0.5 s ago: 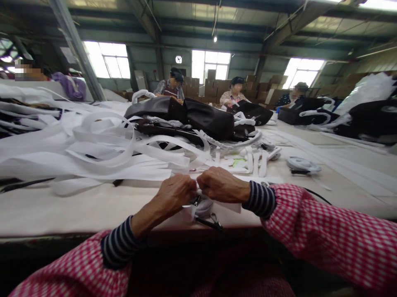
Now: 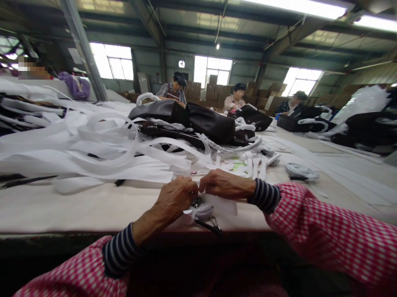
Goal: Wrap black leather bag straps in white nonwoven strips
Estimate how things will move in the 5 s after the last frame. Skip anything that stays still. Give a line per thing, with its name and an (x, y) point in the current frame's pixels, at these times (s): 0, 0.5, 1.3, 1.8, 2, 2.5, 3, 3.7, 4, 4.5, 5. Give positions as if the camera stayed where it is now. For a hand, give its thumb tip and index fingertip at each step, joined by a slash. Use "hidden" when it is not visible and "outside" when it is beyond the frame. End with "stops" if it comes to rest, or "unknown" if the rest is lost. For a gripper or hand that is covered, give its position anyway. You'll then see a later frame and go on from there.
coiled black strap wrapped in white strip: (203, 209) (202, 209) (203, 207) (204, 205) (205, 206) (195, 209) (194, 208) (196, 215) (199, 214) (198, 213) (194, 218)
left hand: (194, 191)/(195, 194) (193, 200)/(200, 201) (198, 202)/(192, 197) unknown
right hand: (212, 191)/(201, 197) (212, 198)/(205, 205) (211, 199)/(213, 202) (213, 199)/(216, 204) (213, 201)/(215, 206) (211, 191)/(199, 202) (214, 191)/(195, 198) (192, 203)/(195, 200) (192, 207)/(190, 200) (195, 206)/(196, 208) (201, 210)/(197, 212)

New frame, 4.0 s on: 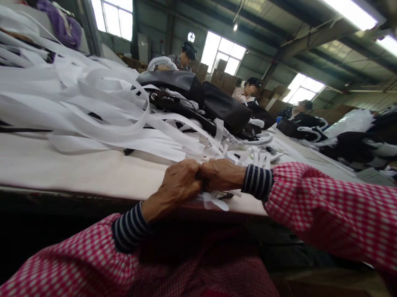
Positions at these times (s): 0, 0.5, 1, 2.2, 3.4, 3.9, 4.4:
left hand: (198, 180)/(196, 179) (202, 182)/(204, 176) (207, 183)/(206, 188) (207, 188)/(205, 188) (199, 186)/(200, 186) (198, 182)/(198, 186) (202, 180)/(202, 181)
right hand: (205, 188)/(201, 181) (209, 188)/(209, 189) (217, 192)/(212, 193) (216, 191)/(220, 197) (214, 189)/(213, 186) (215, 185)/(212, 176) (215, 182)/(215, 181)

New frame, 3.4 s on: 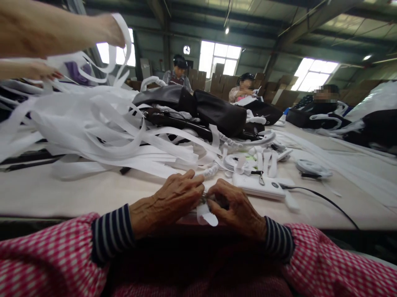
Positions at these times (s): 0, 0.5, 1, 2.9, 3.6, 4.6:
coiled black strap wrapped in white strip: (203, 208) (205, 203) (206, 206) (190, 198) (197, 204) (197, 206)
right hand: (209, 200)/(208, 197) (211, 195)/(207, 186) (210, 192)/(209, 191) (199, 201)/(199, 199) (204, 200)/(204, 202) (205, 195)/(204, 204)

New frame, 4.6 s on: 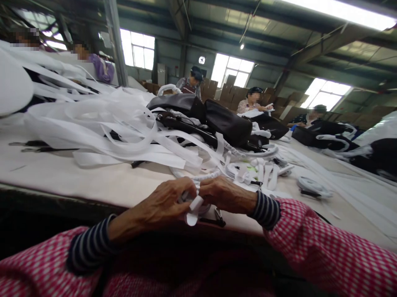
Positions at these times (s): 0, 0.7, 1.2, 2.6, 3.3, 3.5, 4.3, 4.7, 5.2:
left hand: (197, 202)/(197, 200) (185, 211)/(182, 199) (180, 191)/(183, 192) (191, 201)/(197, 200) (196, 198)/(201, 207) (198, 194)/(202, 205) (193, 199)/(193, 190) (188, 198)/(193, 193) (180, 208)/(188, 199)
right hand: (206, 197)/(204, 205) (197, 198)/(198, 197) (203, 206)/(203, 201) (201, 205)/(204, 204) (202, 206)/(199, 202) (202, 205)/(201, 202) (204, 203)/(191, 202) (202, 199)/(195, 207) (203, 200)/(196, 206)

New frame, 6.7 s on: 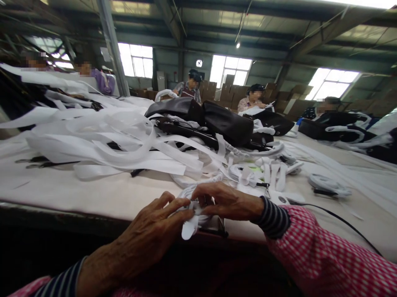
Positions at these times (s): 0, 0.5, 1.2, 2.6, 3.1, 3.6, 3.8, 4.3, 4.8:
coiled black strap wrapped in white strip: (197, 213) (196, 205) (198, 207) (210, 204) (212, 212) (211, 211) (210, 212) (210, 215) (212, 218)
left hand: (176, 219)/(197, 215) (179, 227)/(200, 215) (188, 224)/(201, 210) (214, 217)/(217, 208) (210, 194)/(214, 194) (209, 198)/(210, 197) (208, 200)/(210, 200) (209, 198)/(214, 198) (215, 202)/(218, 204)
right hand: (203, 212)/(193, 204) (211, 228)/(198, 214) (204, 206)/(202, 205) (215, 195)/(217, 194) (216, 202)/(216, 195) (217, 204)/(214, 204) (218, 205)/(214, 206) (219, 207)/(213, 208) (221, 208)/(214, 204)

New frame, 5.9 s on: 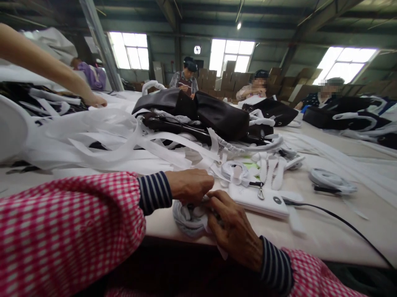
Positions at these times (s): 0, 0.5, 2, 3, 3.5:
coiled black strap wrapped in white strip: (194, 216) (196, 219) (198, 220) (198, 224) (198, 224)
left hand: (194, 201)/(194, 205) (199, 198)/(195, 203) (195, 207)/(197, 204) (194, 205)/(200, 206) (199, 208)/(195, 212)

